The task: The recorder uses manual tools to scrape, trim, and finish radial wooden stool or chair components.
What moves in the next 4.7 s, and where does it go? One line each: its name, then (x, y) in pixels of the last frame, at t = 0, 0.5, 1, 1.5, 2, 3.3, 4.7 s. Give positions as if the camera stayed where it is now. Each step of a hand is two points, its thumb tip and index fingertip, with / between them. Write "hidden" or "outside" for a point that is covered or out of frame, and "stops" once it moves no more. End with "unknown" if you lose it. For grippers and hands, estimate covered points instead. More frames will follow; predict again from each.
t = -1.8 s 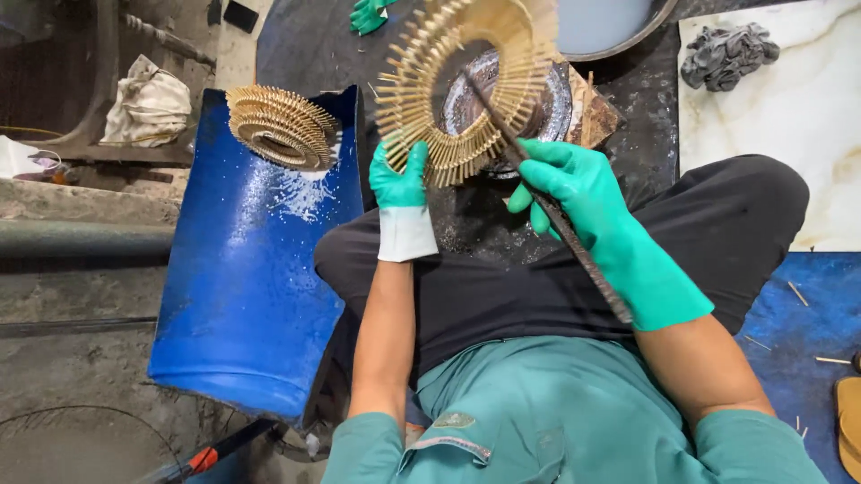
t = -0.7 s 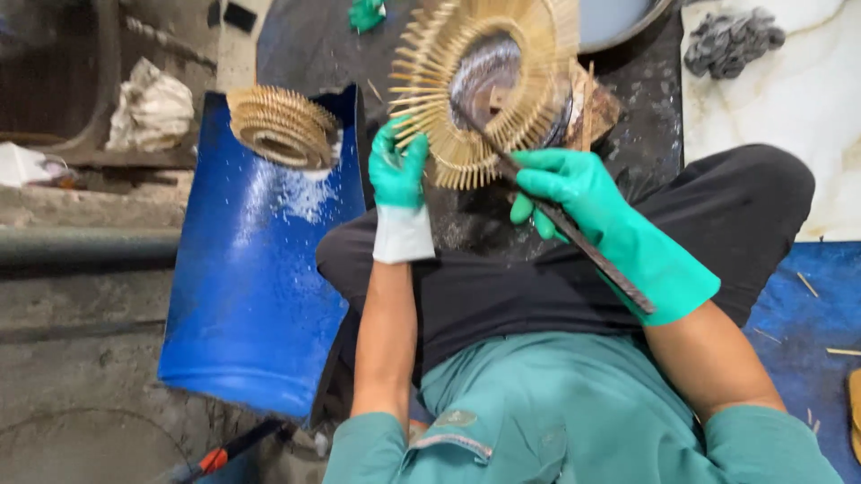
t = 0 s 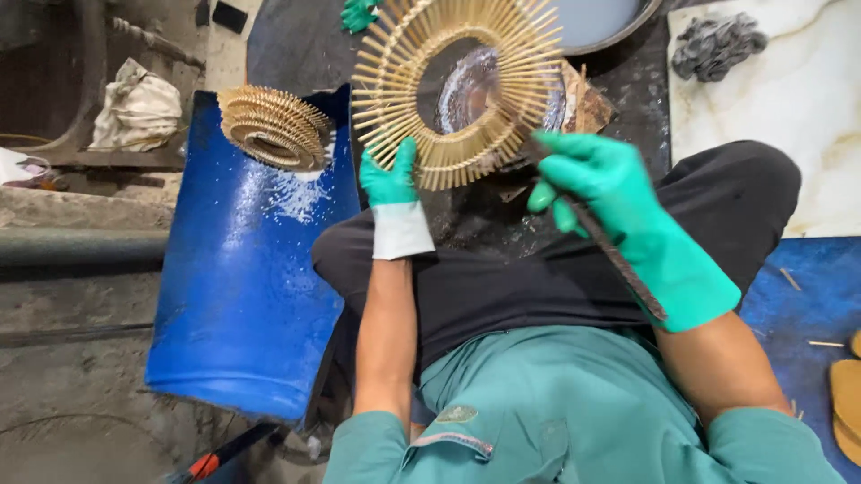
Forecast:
round bamboo ring with radial spokes: (457, 83) (476, 111) (482, 123) (473, 107) (476, 115) (468, 115) (476, 104)
long dark metal file: (581, 212) (577, 109) (555, 99) (549, 85) (547, 80) (554, 100) (548, 104)
round brown disc with square knob: (484, 102) (484, 102) (484, 102) (484, 102) (478, 116) (467, 111) (472, 100)
left hand: (410, 140)/(389, 124) (451, 152)/(456, 134) (442, 173)/(420, 156) (479, 138)/(467, 97) (494, 149)/(481, 106) (475, 143)/(462, 96) (460, 140)/(500, 108)
right hand: (548, 164)/(531, 145) (562, 74)/(557, 96) (526, 104)/(534, 108) (521, 92)/(528, 95) (521, 91)/(533, 91) (527, 102)/(544, 115) (517, 106)/(534, 107)

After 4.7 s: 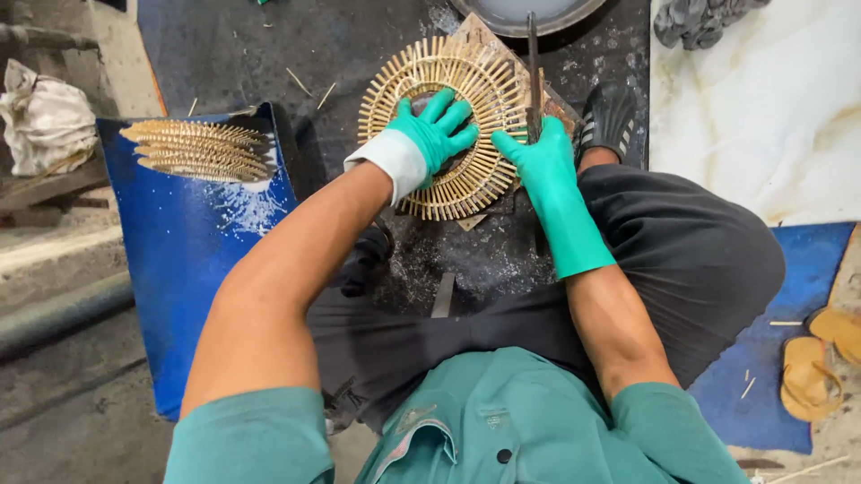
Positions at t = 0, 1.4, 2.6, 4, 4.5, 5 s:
round bamboo ring with radial spokes: (445, 128) (441, 116) (437, 109) (440, 118) (443, 119) (443, 127)
long dark metal file: (534, 124) (544, 211) (526, 253) (551, 229) (535, 241) (552, 247)
left hand: (431, 169)/(475, 129) (451, 160)/(449, 103) (447, 154)/(447, 101) (456, 156)/(444, 99) (453, 151)/(456, 105) (449, 157)/(454, 115)
right hand: (495, 133)/(517, 122) (537, 176)/(525, 158) (523, 218)/(514, 202) (553, 188)/(544, 177) (541, 203)/(536, 186) (548, 202)/(539, 191)

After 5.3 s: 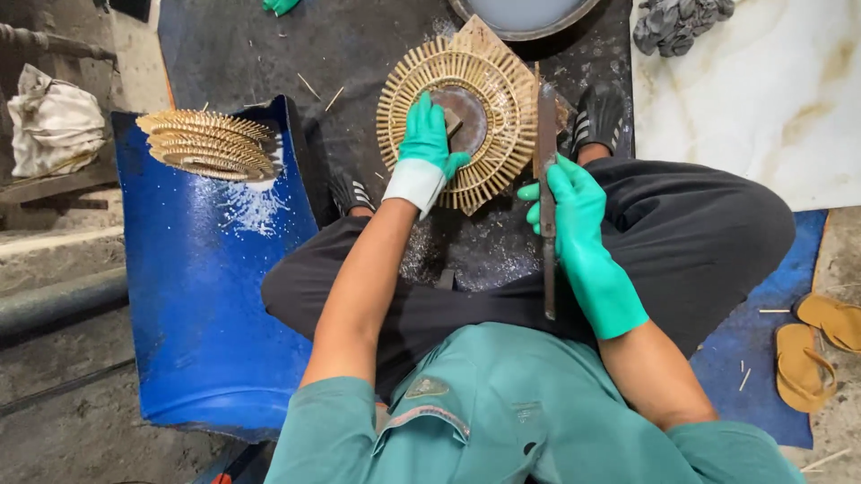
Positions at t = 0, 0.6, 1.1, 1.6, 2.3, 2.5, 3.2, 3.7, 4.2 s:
long dark metal file: (548, 202) (557, 206) (565, 208) (543, 207) (563, 224) (560, 231) (560, 227) (557, 214) (538, 202)
left hand: (465, 159)/(437, 104) (466, 165)/(443, 107) (459, 160)/(447, 108) (461, 169)/(444, 113) (463, 165)/(444, 109) (466, 164)/(440, 109) (480, 149)/(435, 108) (471, 163)/(433, 107) (469, 162)/(453, 105)
right hand: (551, 167)/(541, 153) (557, 169)/(548, 160) (560, 174)/(551, 165) (531, 166)/(523, 159) (560, 178)/(551, 175) (555, 189)/(545, 185) (558, 191)/(550, 184) (553, 171)/(547, 163) (527, 165)/(521, 159)

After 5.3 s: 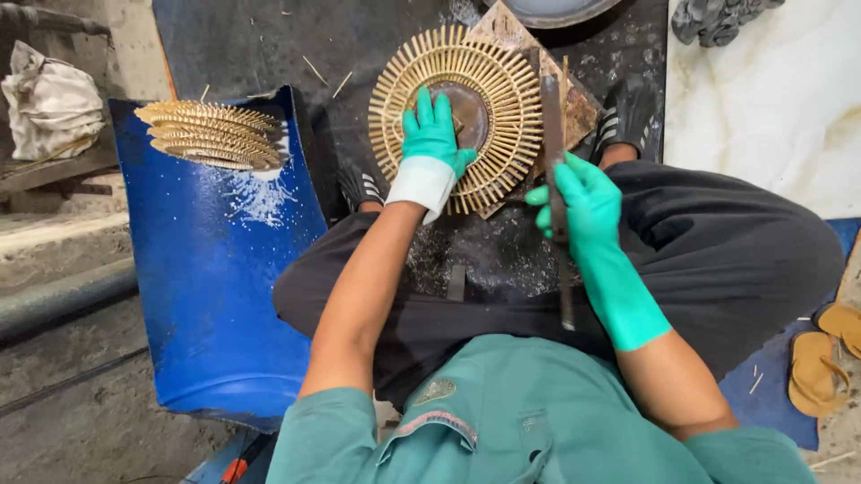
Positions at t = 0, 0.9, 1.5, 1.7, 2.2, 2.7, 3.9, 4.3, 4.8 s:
long dark metal file: (558, 202) (549, 204) (569, 233) (569, 229) (561, 228) (565, 237) (561, 219) (556, 220) (557, 213)
left hand: (470, 154)/(440, 92) (462, 152)/(470, 95) (458, 148)/(469, 93) (466, 149)/(471, 99) (465, 152)/(479, 119) (473, 146)/(452, 86) (473, 151)/(470, 106) (472, 150)/(470, 105) (470, 151)/(453, 96)
right hand: (556, 167)/(550, 155) (543, 164)/(533, 158) (563, 187)/(551, 180) (563, 185)/(553, 176) (559, 192)/(550, 181) (561, 193)/(551, 185) (564, 176)/(554, 170) (559, 175)/(550, 168) (559, 174)/(551, 163)

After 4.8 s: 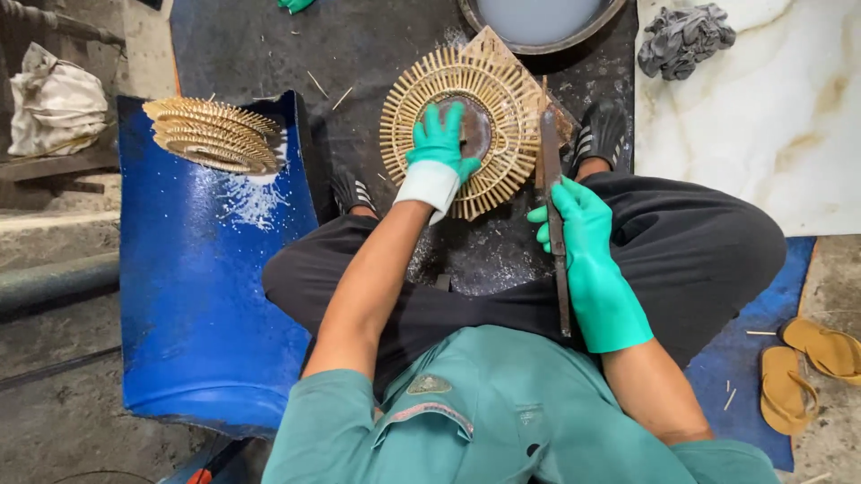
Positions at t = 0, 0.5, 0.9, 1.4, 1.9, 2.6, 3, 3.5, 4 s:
round bamboo ring with radial spokes: (461, 132) (463, 140) (460, 138) (473, 140) (457, 150) (462, 140) (464, 148) (475, 144) (482, 141)
long dark metal file: (556, 223) (554, 215) (546, 192) (532, 81) stops
round brown disc with square knob: (457, 132) (459, 141) (457, 139) (465, 145) (458, 155) (454, 147) (459, 153) (476, 149) (478, 147)
left hand: (474, 167)/(461, 115) (472, 175)/(445, 116) (460, 169)/(437, 126) (407, 159)/(404, 140) (427, 139)/(412, 129) (407, 144)/(401, 134) (430, 147)/(415, 115) (465, 139)/(451, 105) (441, 144)/(434, 118)
right hand: (558, 187)/(550, 178) (551, 177)/(545, 168) (543, 163)/(545, 151) (553, 124)/(554, 108) (465, 110)/(498, 112) (528, 18)/(544, 20) (516, 49)/(541, 77) (483, 112)/(509, 119) (509, 83)/(537, 88)

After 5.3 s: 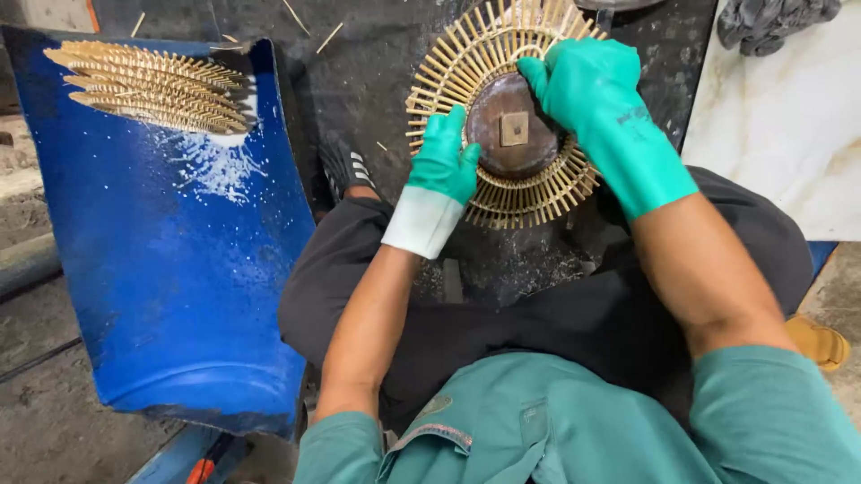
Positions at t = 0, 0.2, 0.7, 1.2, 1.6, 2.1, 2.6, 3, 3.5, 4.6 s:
round bamboo ring with radial spokes: (509, 116) (512, 113) (507, 124) (472, 61) (485, 99) (479, 111) (484, 116) (475, 117) (477, 117) (483, 124)
round brown disc with square knob: (513, 128) (510, 126) (488, 118) (488, 118) (488, 118) (488, 118) (486, 123) (476, 121) (477, 123) (482, 130)
left hand: (473, 149)/(456, 108) (452, 143)/(445, 109) (501, 205)/(526, 182) (356, 94)/(326, 51) (398, 127)/(391, 105) (462, 151)/(443, 77) (493, 157)/(502, 85) (469, 133)/(467, 87) (465, 138)/(469, 99) (406, 121)/(382, 107)
right hand: (525, 62)/(564, 77) (551, 67)/(583, 72) (639, 19)/(653, 19) (624, 63)/(630, 20) (563, 79)/(572, 79) (554, 92)/(565, 98) (587, 98)/(622, 75) (623, 70)/(649, 51) (659, 53)/(675, 41) (575, 86)/(572, 100)

